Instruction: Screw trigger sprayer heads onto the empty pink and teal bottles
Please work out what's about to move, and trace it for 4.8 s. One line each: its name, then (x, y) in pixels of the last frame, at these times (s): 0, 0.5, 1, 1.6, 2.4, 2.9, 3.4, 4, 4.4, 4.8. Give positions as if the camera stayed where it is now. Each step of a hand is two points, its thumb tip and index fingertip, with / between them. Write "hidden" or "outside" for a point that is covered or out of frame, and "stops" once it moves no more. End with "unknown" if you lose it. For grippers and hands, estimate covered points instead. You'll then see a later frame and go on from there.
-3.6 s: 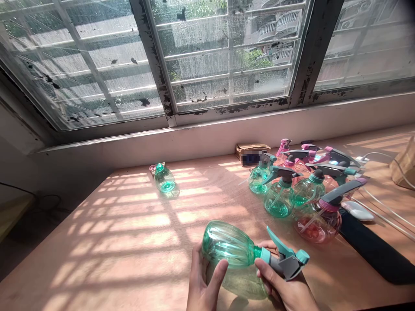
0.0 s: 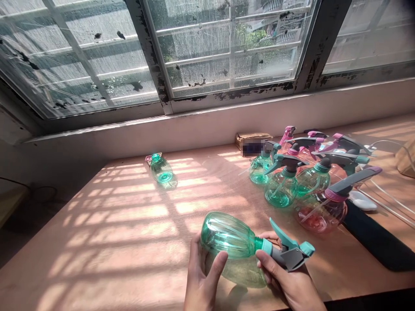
left hand: (224, 246)/(213, 230) (225, 250)/(209, 226) (226, 250)/(212, 232) (223, 251)/(209, 230) (218, 247)/(205, 229) (222, 254)/(205, 226) (228, 257)/(208, 229) (219, 253)/(207, 230) (228, 254)/(210, 230) (222, 251)/(214, 231)
right hand: (256, 248)/(259, 240) (258, 246)/(259, 238) (256, 248)/(258, 244) (252, 252)/(251, 243) (250, 253)/(249, 238) (254, 250)/(258, 253) (256, 248)/(257, 245) (255, 244)/(252, 248) (260, 242)/(258, 247) (257, 249)/(258, 244)

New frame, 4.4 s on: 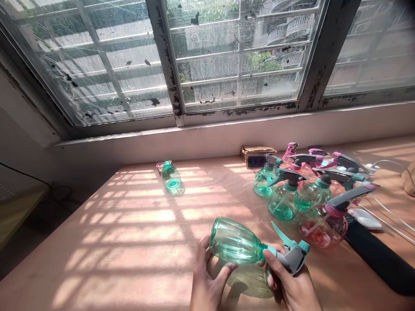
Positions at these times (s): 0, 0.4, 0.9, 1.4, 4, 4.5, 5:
teal spray bottle with teal and grey trigger head: (245, 244) (242, 246) (245, 246) (247, 244) (232, 249) stops
left hand: (232, 259)/(216, 235) (227, 254)/(219, 237) (225, 254)/(220, 238) (231, 261)/(220, 233) (209, 243)/(208, 233) (211, 244)/(204, 234) (214, 243)/(210, 233)

